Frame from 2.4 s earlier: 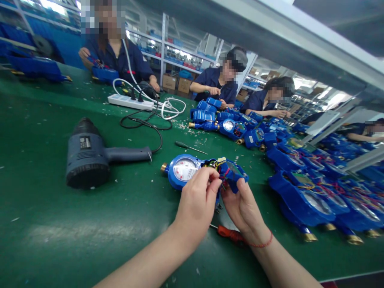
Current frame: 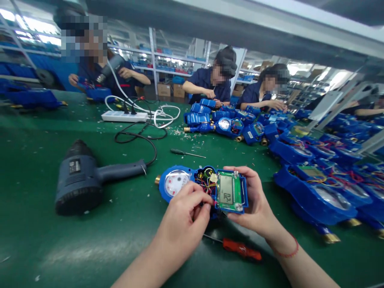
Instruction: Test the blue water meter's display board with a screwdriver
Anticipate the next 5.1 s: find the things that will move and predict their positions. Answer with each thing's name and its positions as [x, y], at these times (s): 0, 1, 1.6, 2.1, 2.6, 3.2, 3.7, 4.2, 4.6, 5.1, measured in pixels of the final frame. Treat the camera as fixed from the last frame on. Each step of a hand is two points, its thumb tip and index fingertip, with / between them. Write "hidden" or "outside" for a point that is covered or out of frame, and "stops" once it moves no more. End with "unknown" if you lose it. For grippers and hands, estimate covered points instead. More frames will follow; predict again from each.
LCD display board in blue casing: [231, 192] [222, 212] [232, 197] [232, 200] [227, 202] [222, 202] [228, 185] [229, 181] stops
left hand: [206, 202]/[215, 209] [199, 194]/[201, 203] [188, 185]/[190, 196] [196, 182]/[198, 195] [194, 183]/[197, 193] [202, 185]/[200, 189] [213, 166]/[208, 173] [219, 168]/[219, 176] [217, 170]/[221, 171] [214, 170]/[218, 168]
right hand: [226, 213]/[236, 172] [219, 233]/[227, 190] [234, 219]/[234, 174] [234, 223]/[233, 177] [227, 226]/[231, 181] [220, 227]/[224, 181] [230, 205]/[232, 171] [234, 199]/[233, 169] [234, 198]/[233, 169] [232, 197]/[230, 168]

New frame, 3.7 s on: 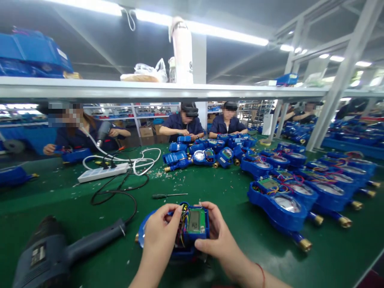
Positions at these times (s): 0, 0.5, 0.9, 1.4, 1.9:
LCD display board in blue casing: [197, 223] [199, 218] stops
left hand: [182, 208]/[183, 214] [189, 207]/[193, 214] [189, 210]/[195, 208] [187, 210]/[194, 205] [188, 210]/[194, 206]
right hand: [197, 245]/[201, 207] [200, 237]/[204, 204] stops

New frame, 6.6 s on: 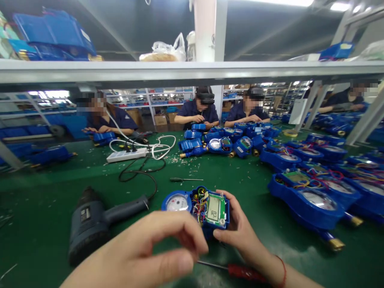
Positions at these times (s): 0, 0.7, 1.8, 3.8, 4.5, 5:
right hand: [216, 233]/[219, 193] [211, 241]/[216, 199] [215, 234]/[217, 195] [211, 245]/[211, 196] [214, 234]/[217, 196] [215, 236]/[216, 197]

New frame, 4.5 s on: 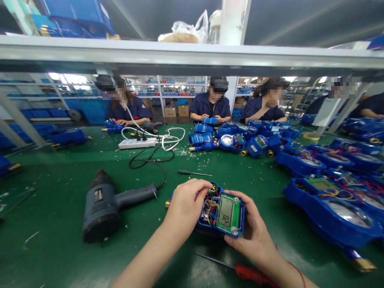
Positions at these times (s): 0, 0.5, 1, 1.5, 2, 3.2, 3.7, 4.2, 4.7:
LCD display board in blue casing: [230, 214] [229, 215] [228, 213] [229, 215] [229, 214] [220, 230] [231, 209] [232, 197] [233, 198]
left hand: [205, 189]/[213, 192] [207, 190]/[212, 188] [206, 190]/[212, 195] [212, 192]/[205, 183] [219, 198]/[211, 190] [212, 217]/[206, 216] [220, 192]/[219, 198] [223, 181]/[225, 185] [208, 178]/[208, 180]
right hand: [225, 233]/[230, 194] [226, 236]/[230, 196] [225, 237]/[229, 195] [227, 237]/[229, 195] [228, 237]/[231, 195] [229, 233]/[225, 225] [218, 221]/[233, 192] [226, 208]/[232, 187] [235, 205]/[234, 188]

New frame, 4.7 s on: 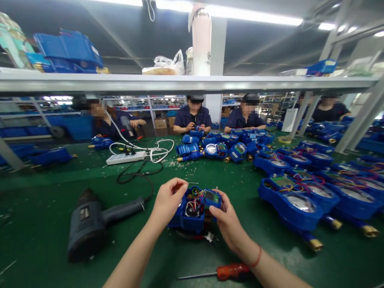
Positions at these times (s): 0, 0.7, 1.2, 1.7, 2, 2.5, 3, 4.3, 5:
left hand: [189, 185]/[190, 187] [199, 190]/[198, 196] [204, 190]/[200, 194] [203, 188]/[206, 185] [204, 187]/[204, 191] [200, 187]/[200, 193] [198, 182]/[197, 189] [205, 207]/[204, 195] [171, 191]/[167, 187]
right hand: [211, 207]/[215, 192] [210, 208]/[214, 192] [208, 209]/[214, 184] [208, 211]/[213, 185] [208, 213]/[213, 186] [207, 217]/[212, 189] stops

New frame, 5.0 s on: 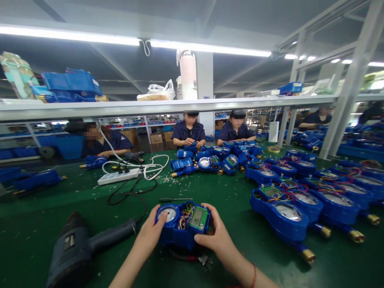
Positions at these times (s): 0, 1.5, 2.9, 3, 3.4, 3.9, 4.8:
LCD display board in blue casing: [199, 219] [197, 226] stops
blue water meter body: [179, 226] [174, 232] stops
left hand: [163, 209]/[160, 206] [179, 233]/[185, 213] [185, 213]/[187, 219] [185, 213]/[187, 219] [186, 212]/[188, 219] [187, 214]/[190, 221] [188, 215]/[192, 219]
right hand: [195, 237]/[203, 206] [195, 246]/[200, 212] stops

